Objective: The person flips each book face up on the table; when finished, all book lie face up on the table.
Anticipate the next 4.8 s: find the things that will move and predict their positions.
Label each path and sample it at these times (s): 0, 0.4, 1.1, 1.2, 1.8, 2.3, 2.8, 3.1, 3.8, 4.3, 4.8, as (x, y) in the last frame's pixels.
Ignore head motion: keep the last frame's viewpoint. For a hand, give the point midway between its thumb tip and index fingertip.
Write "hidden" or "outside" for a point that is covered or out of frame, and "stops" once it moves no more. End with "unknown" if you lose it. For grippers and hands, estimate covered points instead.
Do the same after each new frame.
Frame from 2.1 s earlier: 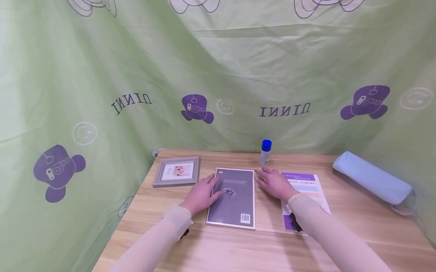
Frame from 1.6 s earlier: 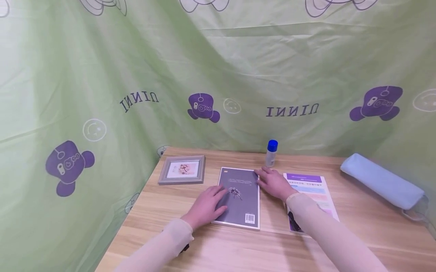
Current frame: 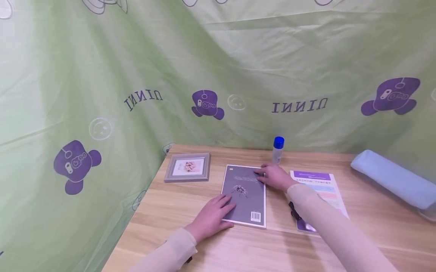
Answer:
BK book with grey back cover: (244, 194) (244, 194) (244, 194) (244, 194) (242, 193) (241, 190) (238, 188) (236, 186) (235, 185) (235, 182) (234, 180)
left hand: (235, 216) (236, 216) (236, 216) (237, 216) (234, 214) (232, 209) (228, 206) (223, 202) (221, 200) (216, 196) (211, 192)

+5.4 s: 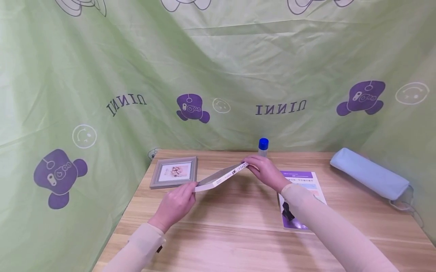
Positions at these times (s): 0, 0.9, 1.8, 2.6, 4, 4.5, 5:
left hand: (194, 188) (193, 182) (191, 178) (188, 175) (189, 177) (190, 178) (191, 181)

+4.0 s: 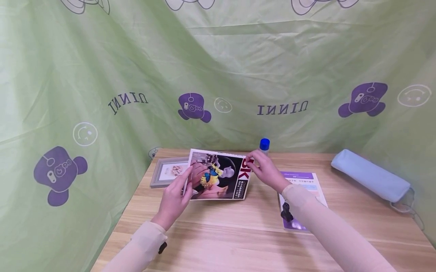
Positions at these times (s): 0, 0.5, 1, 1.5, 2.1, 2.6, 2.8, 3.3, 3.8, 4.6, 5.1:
BK book with grey back cover: (219, 175) (219, 177) (221, 180) (221, 182) (220, 184) (221, 186) (222, 187) (223, 191) (224, 194) (224, 199) (225, 200)
left hand: (190, 177) (191, 177) (192, 180) (192, 181) (192, 184) (195, 191) (197, 192) (199, 197) (199, 203) (201, 209) (203, 210)
right hand: (247, 163) (247, 163) (247, 164) (246, 165) (243, 164) (240, 165) (239, 165) (240, 168) (238, 173) (235, 178) (235, 179)

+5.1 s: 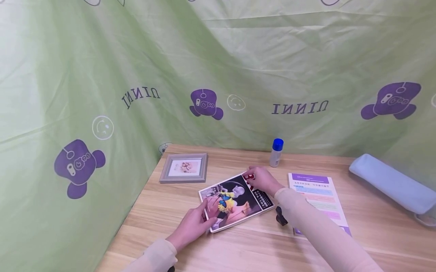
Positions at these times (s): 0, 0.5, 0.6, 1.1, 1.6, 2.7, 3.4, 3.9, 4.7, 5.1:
left hand: (212, 210) (212, 210) (212, 210) (212, 212) (209, 199) (210, 198) (210, 204) (210, 207) (211, 211) (212, 212)
right hand: (245, 179) (245, 179) (245, 179) (246, 178) (253, 179) (258, 200) (258, 195) (257, 193) (255, 186) (253, 184)

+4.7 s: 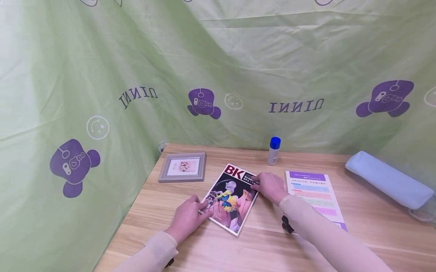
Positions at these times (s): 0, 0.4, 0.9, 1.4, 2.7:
left hand: (210, 209) (211, 211) (213, 214) (216, 216) (216, 216)
right hand: (252, 184) (251, 182) (249, 179) (247, 176) (247, 174)

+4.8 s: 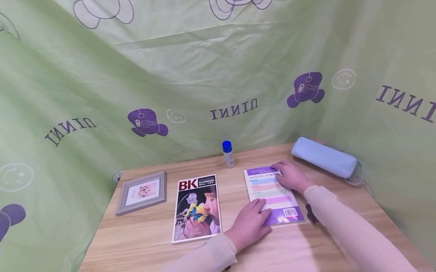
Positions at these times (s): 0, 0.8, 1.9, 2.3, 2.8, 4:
left hand: (273, 221) (272, 215) (272, 212) (272, 215) (271, 212) (262, 212)

